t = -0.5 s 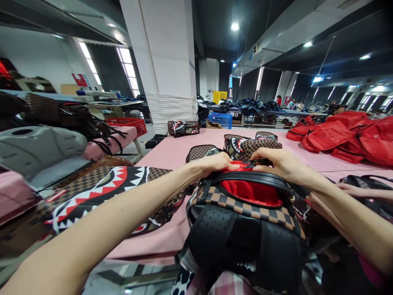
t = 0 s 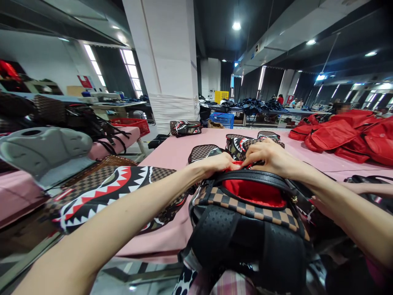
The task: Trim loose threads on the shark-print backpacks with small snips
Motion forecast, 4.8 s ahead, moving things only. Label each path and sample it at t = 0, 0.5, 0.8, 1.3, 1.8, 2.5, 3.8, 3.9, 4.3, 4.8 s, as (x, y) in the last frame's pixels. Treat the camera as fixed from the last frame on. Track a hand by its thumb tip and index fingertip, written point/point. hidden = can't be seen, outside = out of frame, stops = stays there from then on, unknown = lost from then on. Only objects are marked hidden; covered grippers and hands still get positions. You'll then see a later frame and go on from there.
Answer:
checkered shark-print backpack: (247, 223) (247, 225) (248, 222) (251, 219) (249, 214) (248, 206) (242, 199) (242, 199) (254, 221) (226, 236)
small black thread snips: hidden hidden (281, 150) (277, 163) (302, 162) (282, 199) (280, 181) (333, 174) (337, 224) (259, 194)
left hand: (244, 174)/(235, 175) (242, 173)/(235, 175) (248, 169)/(241, 175) (269, 209)/(264, 204) (267, 212)/(260, 208) (249, 177)/(244, 168) (242, 199)/(241, 188) (241, 195)/(241, 188) (244, 216)/(247, 209) (223, 186)/(223, 184)
right hand: (246, 168)/(243, 170) (245, 170)/(243, 172) (265, 160)/(262, 155) (265, 171)/(260, 173) (292, 167)/(284, 172) (267, 195)/(273, 206) (269, 174)/(265, 180) (293, 173)/(288, 178) (301, 209)/(295, 214) (249, 193)/(256, 201)

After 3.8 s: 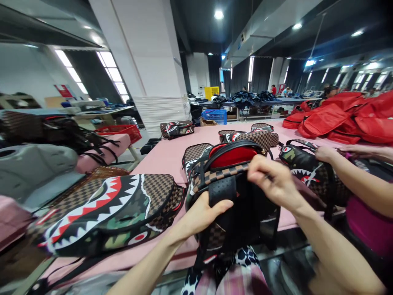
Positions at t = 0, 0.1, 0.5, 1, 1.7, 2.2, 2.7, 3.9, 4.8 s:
checkered shark-print backpack: (233, 199) (233, 199) (242, 225) (222, 238) (219, 231) (213, 233) (217, 235) stops
small black thread snips: (270, 177) (323, 164) (330, 218) (253, 190) (248, 197) (247, 218) (258, 225) (262, 242) (260, 229)
left hand: (232, 199)/(232, 187) (231, 195)/(232, 187) (227, 224)/(234, 213) (215, 187)/(215, 184) (209, 188)/(214, 192) (197, 218)/(208, 225) (199, 219)/(204, 223) (245, 229)/(242, 237) (235, 220)/(235, 227)
right hand: (258, 171)/(254, 177) (283, 167)/(279, 172) (291, 205)/(287, 211) (243, 190)/(251, 197) (240, 199)/(243, 202) (240, 218)/(247, 224) (248, 227)/(253, 233) (255, 236)/(254, 244) (255, 221)/(254, 212)

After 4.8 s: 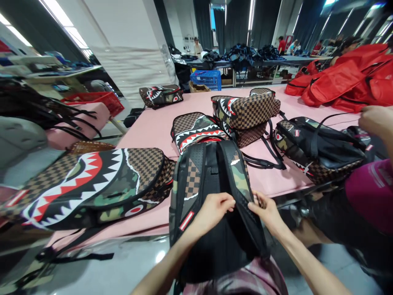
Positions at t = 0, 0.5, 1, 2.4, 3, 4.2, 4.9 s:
checkered shark-print backpack: (214, 206) (216, 183) (217, 185) (218, 194) (215, 199) stops
small black thread snips: (259, 201) (259, 154) hidden (274, 178) (277, 225) (273, 215) (282, 215)
left hand: (232, 194)/(232, 201) (229, 127)/(232, 127) (236, 130)/(231, 135) (266, 196)/(262, 205) (260, 195)/(261, 202) (260, 197)/(258, 200) (266, 200)/(265, 211)
right hand: (253, 194)/(252, 184) (251, 157)/(251, 158) unknown

